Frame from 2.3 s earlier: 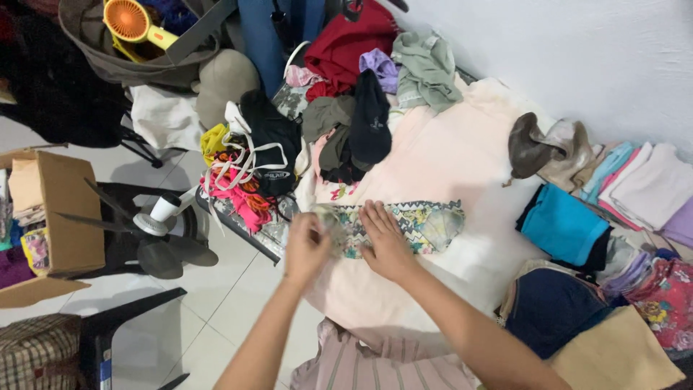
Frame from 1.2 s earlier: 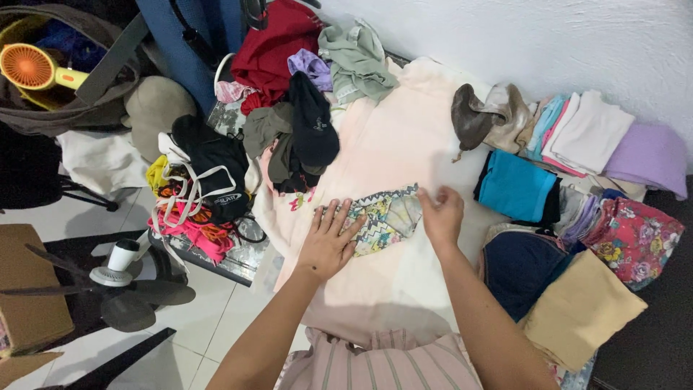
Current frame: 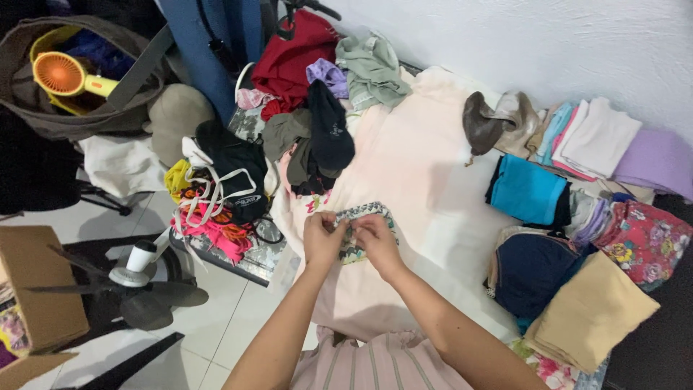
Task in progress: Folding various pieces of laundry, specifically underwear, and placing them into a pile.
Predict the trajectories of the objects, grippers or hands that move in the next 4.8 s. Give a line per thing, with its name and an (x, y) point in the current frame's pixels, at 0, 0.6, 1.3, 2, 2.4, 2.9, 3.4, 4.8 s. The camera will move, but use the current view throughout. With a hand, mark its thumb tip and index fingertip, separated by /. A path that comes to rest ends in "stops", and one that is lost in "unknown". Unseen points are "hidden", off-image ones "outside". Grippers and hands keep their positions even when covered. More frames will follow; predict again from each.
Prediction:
zigzag floral patterned underwear: (363, 229) (380, 218) (445, 264) (625, 256) (634, 235) (602, 231) (640, 222) (650, 244)
black cap: (329, 128) (329, 128) (329, 128) (329, 128) (329, 128) (329, 128) (329, 128) (338, 250)
left hand: (345, 220)/(333, 220) (398, 262)/(397, 254) (495, 245)/(490, 225) (664, 226)/(646, 231) (677, 202)/(649, 210) (653, 205)/(620, 200) (520, 163)/(500, 167) (302, 234)/(283, 217)
right hand: (357, 230)/(353, 225) (384, 219)/(382, 221) (460, 260)/(467, 228) outside outside (664, 223)/(677, 229) (685, 214)/outside (336, 241)/(317, 213)

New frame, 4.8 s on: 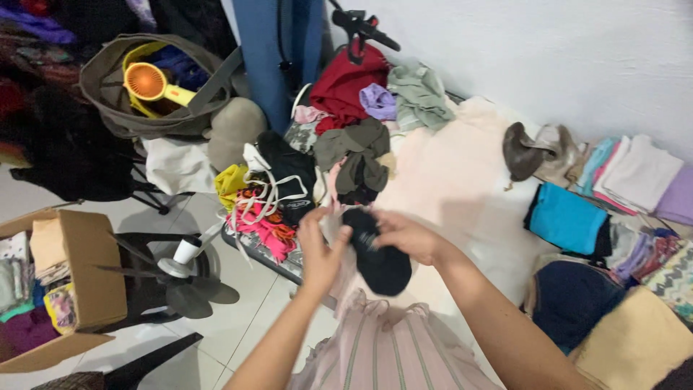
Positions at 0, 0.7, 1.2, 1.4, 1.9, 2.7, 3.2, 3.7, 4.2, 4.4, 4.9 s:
black cap: (377, 253) (313, 246) (307, 250) (318, 264) stops
olive gray stocking: (353, 152) (353, 152) (341, 153) (347, 153) (419, 191) (478, 267) (484, 235) (560, 245) outside outside outside
left hand: (350, 232)/(334, 215) (296, 227)/(281, 214) (320, 216)/(314, 203) (313, 203)/(309, 196) (315, 144)/(314, 146) (477, 238)/(484, 225) (476, 178)/(457, 173) (582, 290)/(589, 283) (458, 279)/(487, 259) (473, 298)/(488, 291) (509, 325)/(512, 301)
right hand: (377, 244)/(360, 217) (341, 195)/(350, 178) (354, 141)/(355, 134) (376, 128)/(380, 125) (554, 177)/(551, 176) (510, 264)/(482, 215) (534, 236)/(536, 226) (599, 226)/(592, 205) outside outside unknown

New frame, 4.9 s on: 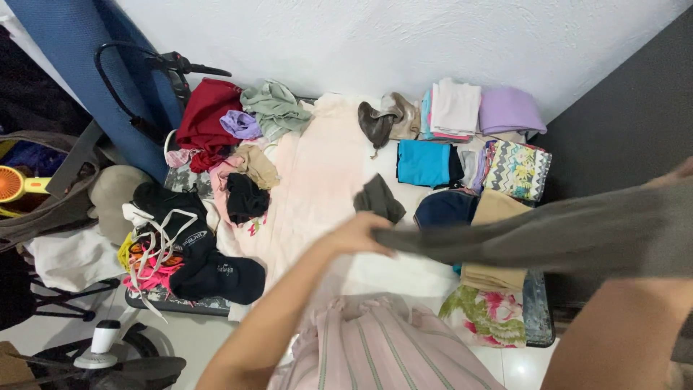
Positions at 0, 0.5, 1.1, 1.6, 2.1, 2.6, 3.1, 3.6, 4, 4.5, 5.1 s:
olive gray stocking: (541, 238) (394, 161) (320, 169) (307, 162) (307, 176) (274, 188) (323, 223) (284, 235) (256, 260) (205, 281) (199, 275)
left hand: (392, 259)/(392, 240) (118, 151)/(143, 152) (235, 70)/(279, 98) (170, 151)/(194, 160) (342, 213)/(303, 161) (286, 165)/(291, 156) (366, 235)/(364, 212) (295, 218)/(272, 196) (209, 252)/(216, 245) (178, 262)/(176, 269) (242, 263)/(219, 243)

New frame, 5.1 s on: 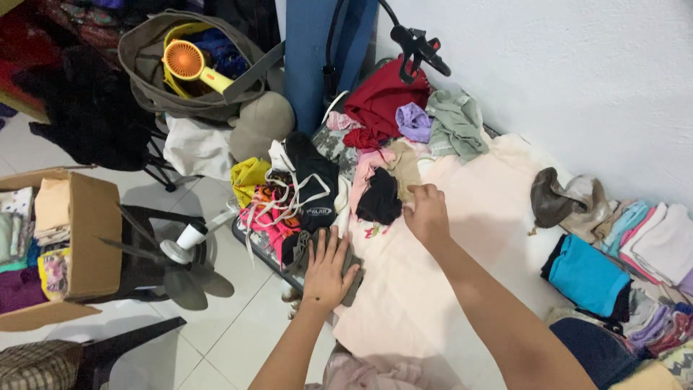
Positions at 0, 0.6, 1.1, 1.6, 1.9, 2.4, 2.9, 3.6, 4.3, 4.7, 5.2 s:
small beige garment: (404, 169) (442, 204) (469, 242) (487, 244) (495, 249) (493, 246) (503, 250) (509, 232) (523, 234) (540, 255) (524, 245)
left hand: (355, 266)/(344, 233) (407, 222)/(390, 192) (431, 225)/(423, 220) (453, 222)/(431, 198) (452, 221)/(426, 190) (457, 228)/(434, 196) (499, 250)/(487, 237) (518, 254)/(514, 241) (520, 291)/(515, 264) (474, 272)/(463, 268) (448, 263)/(446, 258)
right hand: (408, 208)/(410, 188) (441, 165)/(442, 171) (523, 233)/(537, 227) (536, 243)/(549, 242) (568, 241)/(561, 230) (555, 236)/(566, 234) (525, 250)/(530, 242) (536, 248)/(540, 242) (571, 237)/(557, 228) (630, 244)/(598, 237) (619, 240)/(582, 215)

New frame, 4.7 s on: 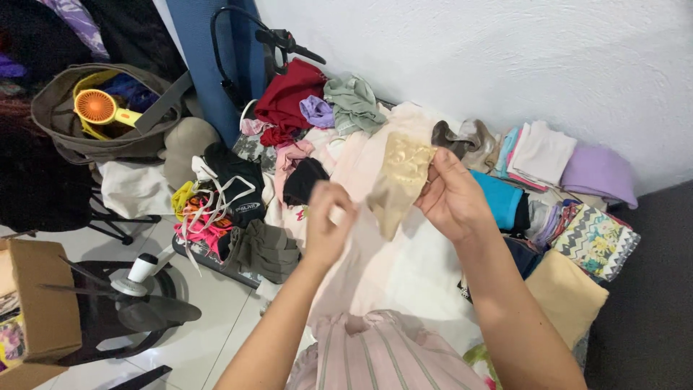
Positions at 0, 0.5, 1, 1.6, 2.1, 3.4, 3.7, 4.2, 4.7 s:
small beige garment: (400, 182) (396, 181) (372, 207) (332, 217) (270, 260) (251, 246) stops
pink underwear: (291, 158) (291, 158) (291, 158) (291, 158) (291, 158) (297, 166) (350, 181) (370, 182) (382, 195)
left hand: (355, 209)/(345, 209) (344, 213)/(343, 209) (357, 224)/(346, 217) (322, 234)/(320, 205) (246, 251)/(247, 247) (283, 195)/(261, 175) (327, 190)/(320, 183) (352, 160)/(368, 164) (299, 167)/(281, 155)
right hand: (444, 151)/(424, 153) (445, 152)/(417, 142) (395, 171)/(373, 174) (336, 229)/(332, 204) (276, 259)/(278, 242) (316, 145)/(320, 140) (374, 148)/(376, 136) (388, 205)/(401, 188) (461, 190)/(453, 178)

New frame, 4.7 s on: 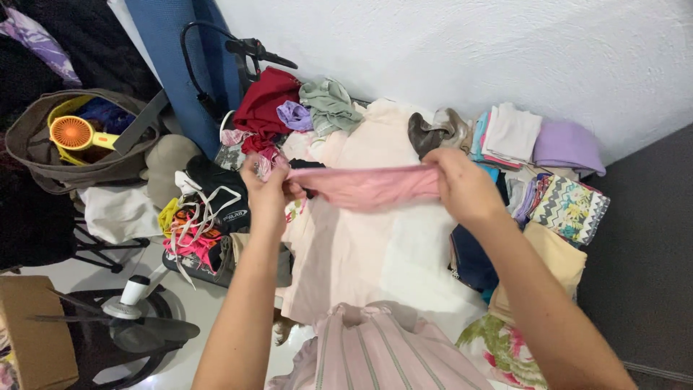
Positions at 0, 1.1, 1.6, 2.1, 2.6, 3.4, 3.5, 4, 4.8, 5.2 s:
pink underwear: (366, 185) (385, 209) (347, 214) (363, 164) (355, 191) (362, 236) (360, 239) (359, 234) (356, 223) (356, 228)
left hand: (282, 166)/(263, 157) (296, 232)/(309, 197) (251, 258)/(247, 255) (259, 170)/(253, 160) (256, 198)/(252, 185) (322, 215)/(328, 207) (350, 233)/(358, 220) (366, 245)/(364, 219) (343, 230)/(338, 227) (339, 228)/(333, 225)
right hand: (438, 169)/(429, 159) (512, 148)/(509, 162) (454, 181)/(454, 176) (475, 139)/(481, 132) (462, 185)/(462, 183) (411, 204)/(405, 202) (406, 212)/(405, 211) (375, 267)/(371, 256) (364, 214)/(365, 203) (342, 249)/(346, 219)

